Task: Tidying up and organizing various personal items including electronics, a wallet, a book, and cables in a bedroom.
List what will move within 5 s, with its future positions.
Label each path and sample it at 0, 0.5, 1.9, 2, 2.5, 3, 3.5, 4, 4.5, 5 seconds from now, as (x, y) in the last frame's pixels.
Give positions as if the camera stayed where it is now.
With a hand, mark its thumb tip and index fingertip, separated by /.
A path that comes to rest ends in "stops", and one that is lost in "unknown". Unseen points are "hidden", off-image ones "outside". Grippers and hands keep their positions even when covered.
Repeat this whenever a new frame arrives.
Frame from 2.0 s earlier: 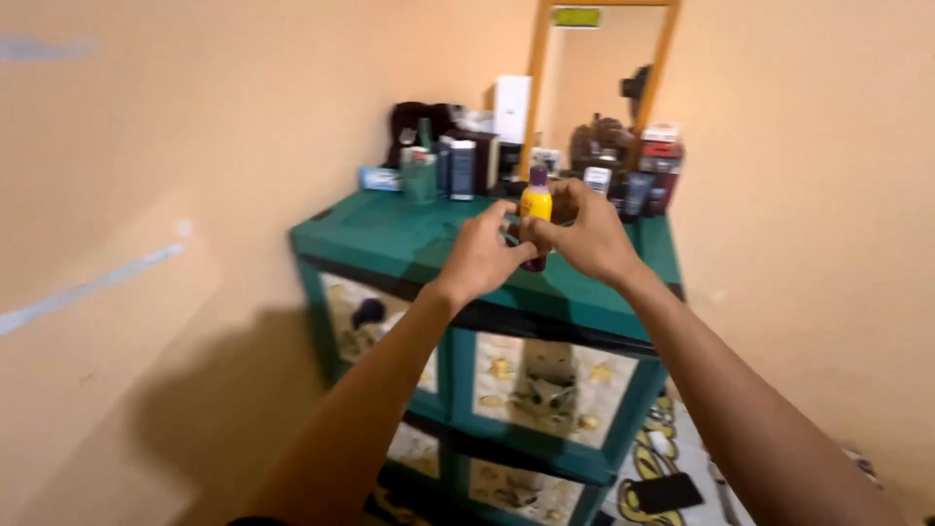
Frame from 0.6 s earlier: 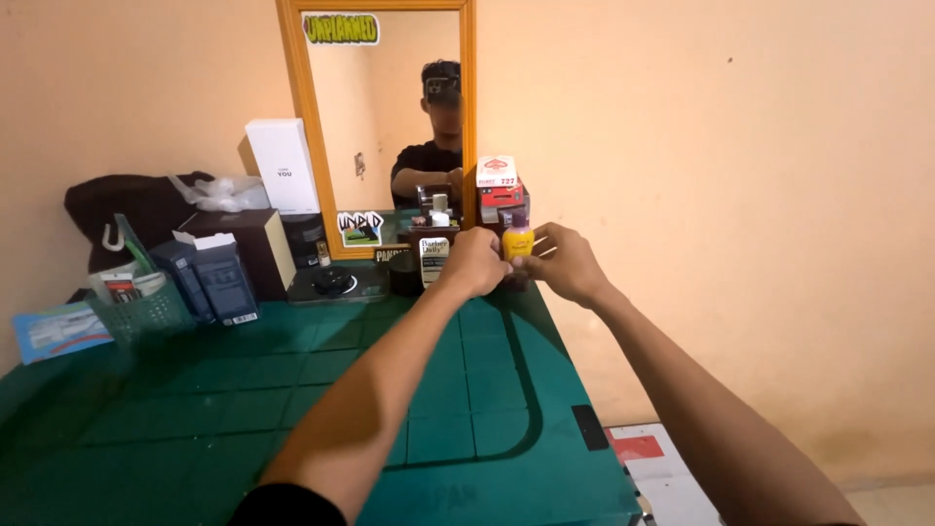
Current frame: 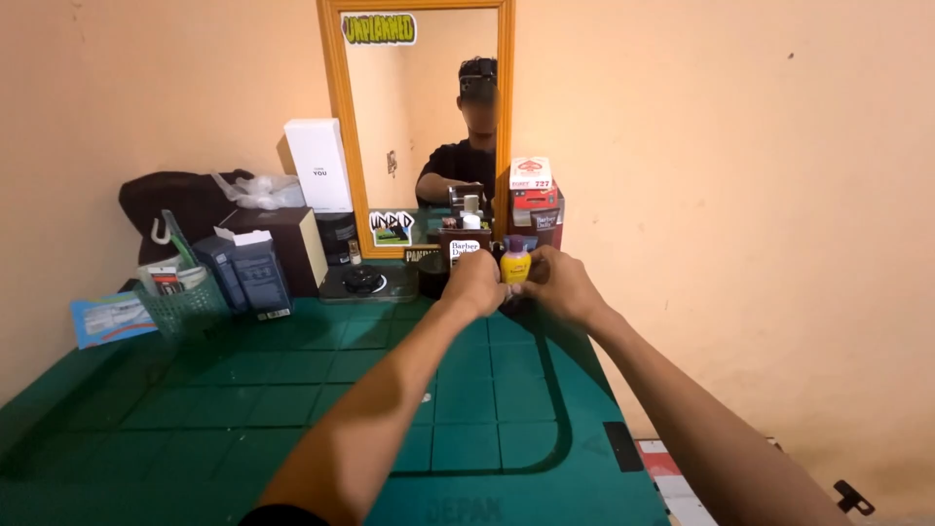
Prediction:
yellow bottle with purple cap: (514, 269) (472, 278) stops
left hand: (508, 292)/(493, 290) (461, 283)/(458, 283) unknown
right hand: (516, 289)/(529, 264) (492, 306)/(511, 301) unknown

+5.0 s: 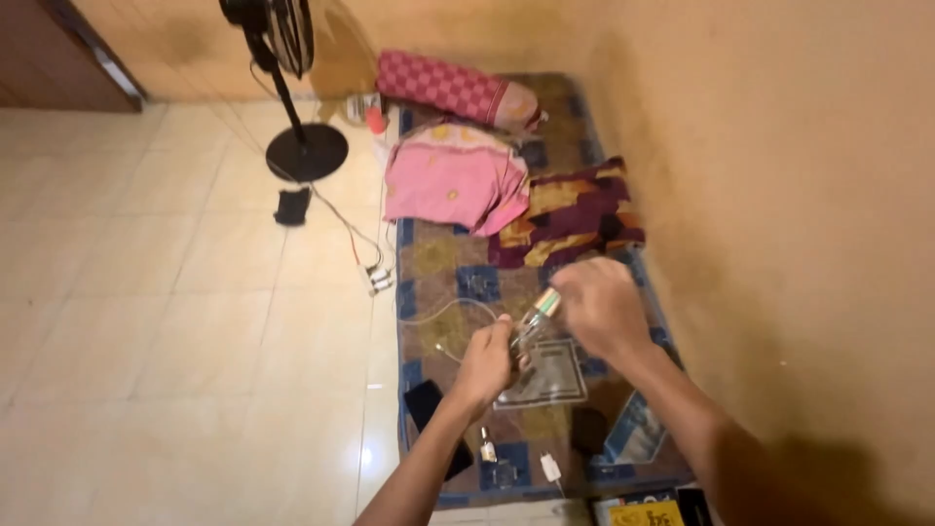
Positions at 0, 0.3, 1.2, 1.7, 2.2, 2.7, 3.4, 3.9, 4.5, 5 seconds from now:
tall clear perfume bottle with gold cap: (532, 323) (584, 264) outside outside hidden hidden hidden hidden hidden hidden
left hand: (506, 318)/(523, 357) (543, 253)/(580, 256) outside/(764, 94) outside unknown
right hand: (548, 296)/(552, 296) (602, 223)/(578, 243) outside/(838, 11) outside outside unknown

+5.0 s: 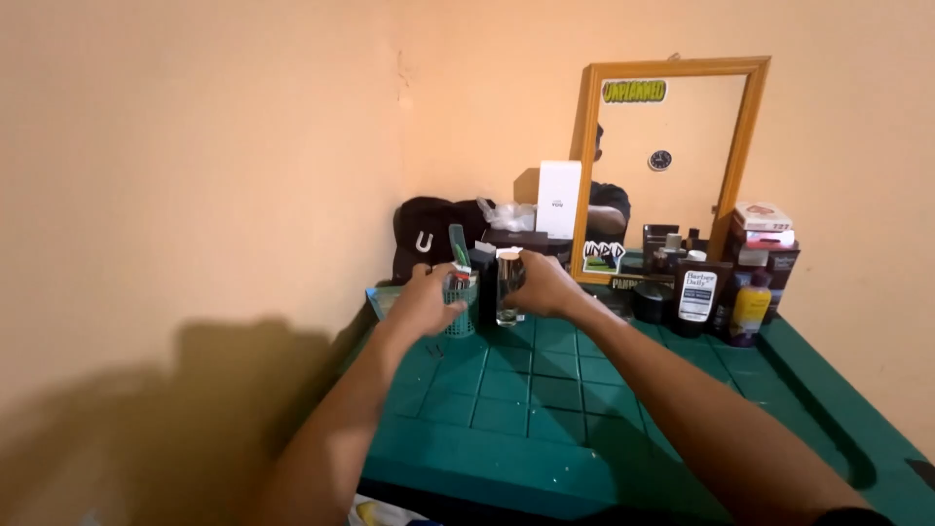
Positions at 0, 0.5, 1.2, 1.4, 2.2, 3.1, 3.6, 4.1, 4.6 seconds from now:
tall clear perfume bottle with gold cap: (508, 289) (491, 306) (483, 301) hidden hidden hidden hidden hidden hidden
left hand: (463, 305)/(452, 268) (450, 311)/(441, 294) (449, 313)/(427, 284) (417, 293)/(406, 293) unknown
right hand: (504, 301)/(517, 269) (488, 323)/(503, 289) (484, 307)/(502, 276) (449, 307)/(459, 291) unknown

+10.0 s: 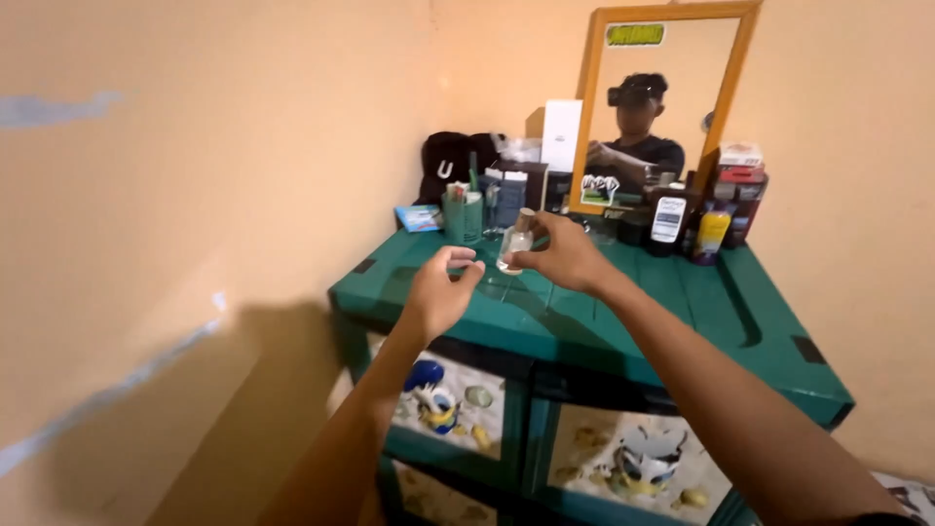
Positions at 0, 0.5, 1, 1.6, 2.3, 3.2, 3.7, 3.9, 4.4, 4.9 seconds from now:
small glass perfume bottle with white label: (516, 245) (533, 211) (523, 211) (519, 215) (525, 208) hidden hidden hidden hidden hidden
left hand: (482, 260)/(471, 251) (494, 219)/(488, 212) (514, 223)/(518, 220) (513, 229)/(513, 225) (438, 223)/(439, 223) unknown
right hand: (511, 256)/(524, 221) (531, 229)/(539, 211) (517, 223)/(535, 209) (516, 228)/(538, 208) (456, 225)/(474, 226) outside unknown

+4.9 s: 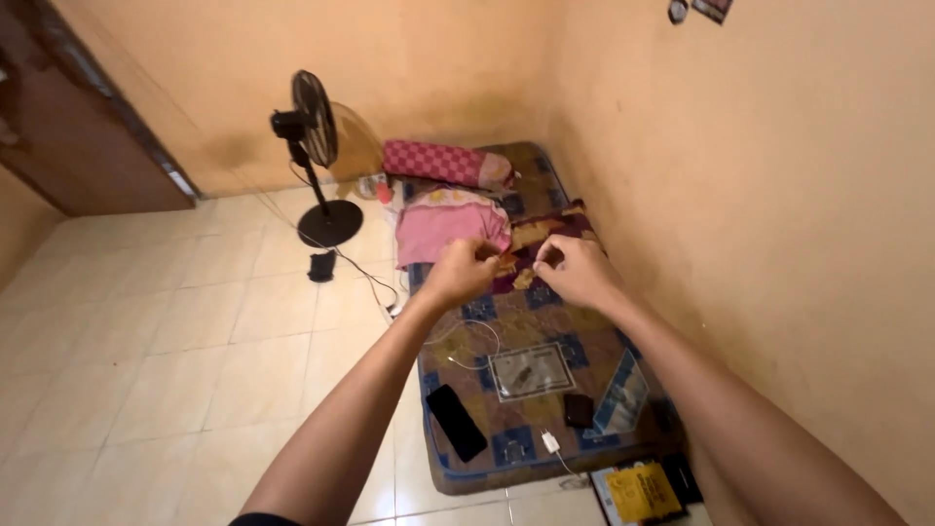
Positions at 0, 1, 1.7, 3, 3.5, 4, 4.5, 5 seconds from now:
dark leather wallet: (579, 411) (579, 411) (554, 414) (573, 321) (591, 239) (566, 189) (590, 206) (698, 214)
left hand: (496, 255)/(496, 249) (559, 434)/(555, 435) (559, 409)/(557, 414) (570, 277)/(556, 259) (551, 252)/(522, 232) (558, 181)/(587, 194) (583, 176)/(611, 218) (681, 204)/(676, 187)
right hand: (536, 262)/(542, 258) (591, 469)/(592, 460) (571, 421)/(562, 424) (572, 295)/(554, 300) (616, 215)/(596, 224) (564, 207)/(574, 167) (639, 184)/(638, 189) (695, 218)/(698, 204)

